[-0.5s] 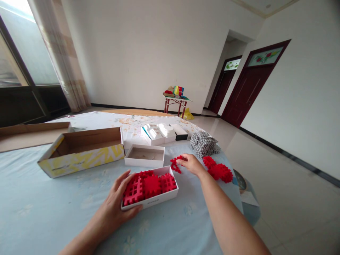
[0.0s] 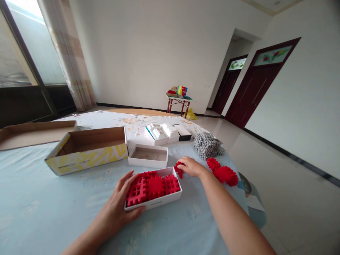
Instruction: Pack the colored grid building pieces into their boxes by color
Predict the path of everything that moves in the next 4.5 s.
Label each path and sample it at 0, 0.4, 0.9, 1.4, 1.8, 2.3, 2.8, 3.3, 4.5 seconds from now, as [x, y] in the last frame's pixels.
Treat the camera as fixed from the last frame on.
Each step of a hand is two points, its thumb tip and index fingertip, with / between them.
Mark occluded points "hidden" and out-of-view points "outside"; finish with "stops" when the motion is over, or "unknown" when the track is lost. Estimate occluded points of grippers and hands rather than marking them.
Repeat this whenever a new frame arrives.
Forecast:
red triangular grid pieces: [180, 169] [183, 174] [183, 179] [184, 178] [188, 170] [185, 172] stops
stack of red round grid pieces: [226, 174] [226, 174] [226, 174] [226, 174] [226, 174] [226, 174] [226, 174] [221, 173] [207, 170]
bunch of loose red grid pieces: hidden hidden hidden hidden hidden hidden hidden [214, 180] [203, 187]
right hand: [178, 167]/[177, 168] [183, 175]/[179, 171] [186, 183]/[184, 179] [184, 192]/[182, 180] [185, 176]/[189, 172] [188, 174]/[185, 169] [189, 175]/[184, 169] [212, 176]/[206, 162] [207, 177]/[199, 168]

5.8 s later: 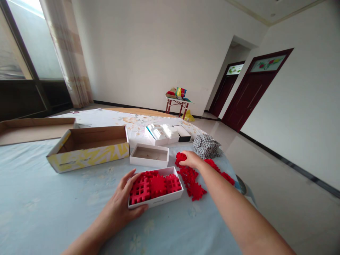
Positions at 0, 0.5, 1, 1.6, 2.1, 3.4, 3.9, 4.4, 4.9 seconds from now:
stack of red round grid pieces: [181, 159] [180, 157] [169, 170] [168, 172] [169, 171] [166, 174] stops
red round grid piece: hidden hidden hidden hidden hidden [167, 170] [174, 165] [191, 170] [178, 167]
left hand: [143, 202]/[142, 175] [143, 204]/[140, 174] [142, 203]/[140, 173] [141, 203]/[141, 174] [181, 212]/[177, 188] [179, 211]/[174, 191] stops
right hand: [181, 164]/[181, 160] [178, 163]/[177, 159] [170, 175]/[166, 170] [172, 176]/[169, 172] [171, 175]/[168, 169] [169, 173]/[168, 165] [178, 164]/[178, 161] [193, 168]/[192, 167] [182, 165]/[179, 163]

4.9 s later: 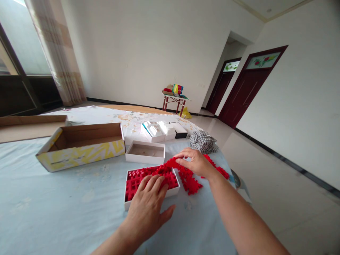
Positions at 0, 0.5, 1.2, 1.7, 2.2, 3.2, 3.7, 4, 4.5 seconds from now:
red round grid piece: [173, 163] [164, 169] [168, 168] [174, 159] [168, 164] [166, 168] [168, 169] stops
left hand: [175, 205]/[171, 186] [174, 205]/[170, 185] [140, 171]/[137, 160] [158, 175]/[159, 167] [162, 179]/[165, 174] [164, 181]/[167, 173] [138, 168]/[138, 157] [133, 182]/[136, 170] [128, 178]/[130, 170]
right hand: [178, 161]/[174, 159] [169, 170]/[164, 168] [166, 175]/[167, 174] [176, 158]/[176, 157] [170, 164]/[170, 163] [170, 168]/[164, 164] [168, 179]/[165, 167] [162, 187]/[158, 179] [188, 161]/[185, 157]

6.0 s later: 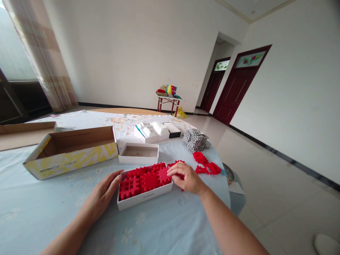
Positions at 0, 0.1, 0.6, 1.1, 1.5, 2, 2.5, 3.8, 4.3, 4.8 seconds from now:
white phone box lid: [139, 152] [139, 152] [139, 152] [139, 152] [139, 152] [139, 152] [139, 152] [150, 153] [150, 164] [149, 173]
left hand: [121, 178]/[125, 172] [121, 178]/[125, 173] [121, 179]/[123, 170] [148, 188]/[149, 173] [146, 188]/[146, 174] [139, 179]/[137, 166] [116, 170]/[118, 170] [118, 166]/[116, 147] [127, 171]/[125, 159] [123, 177]/[126, 174]
right hand: [173, 178]/[167, 178] [172, 178]/[166, 178] [169, 182]/[165, 167] [168, 182]/[165, 168] [166, 183]/[164, 169] [168, 177]/[166, 171] [173, 165]/[170, 163] [171, 142]/[166, 148] [172, 147]/[166, 146] [165, 156]/[161, 158]

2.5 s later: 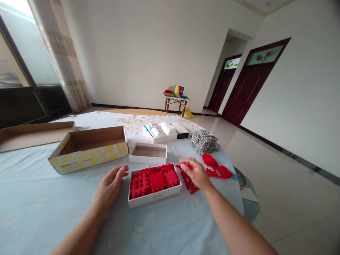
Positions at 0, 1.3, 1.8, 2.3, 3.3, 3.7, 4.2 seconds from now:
white phone box lid: [148, 153] [160, 153] [159, 164] [159, 173] stops
left hand: [127, 168]/[129, 168] [130, 165]/[128, 146] [138, 171]/[136, 159] [134, 176]/[137, 172] [134, 180]/[133, 175] [133, 180]/[134, 178] [130, 179]/[131, 175]
right hand: [182, 166]/[179, 164] [180, 142]/[175, 149] [181, 148]/[175, 146] [174, 157]/[170, 158] [172, 160]/[168, 162] [173, 161]/[169, 164] unknown

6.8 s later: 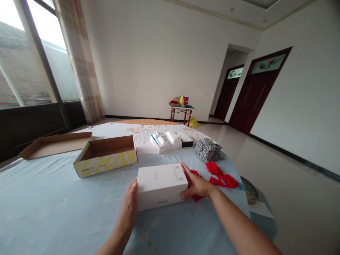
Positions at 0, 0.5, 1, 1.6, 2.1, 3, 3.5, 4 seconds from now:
white phone box base: [161, 203] [161, 199] [150, 159] [147, 152] stops
white phone box lid: [162, 181] [160, 179] [153, 146] [147, 142] stops
bunch of loose red grid pieces: [197, 191] [197, 191] [197, 191] [197, 191] [197, 191] [197, 191] [202, 183] [214, 184]
left hand: [134, 184]/[140, 177] [119, 186]/[128, 178] [123, 186]/[132, 179] [126, 189]/[133, 181] [127, 189]/[134, 181] [136, 170]/[132, 164] unknown
right hand: [185, 200]/[181, 161] [182, 198]/[184, 160] [159, 160]/[176, 142] [144, 154]/[163, 145] [145, 156]/[162, 145] [155, 189]/[151, 186] [189, 178]/[186, 176] [205, 172]/[202, 171]

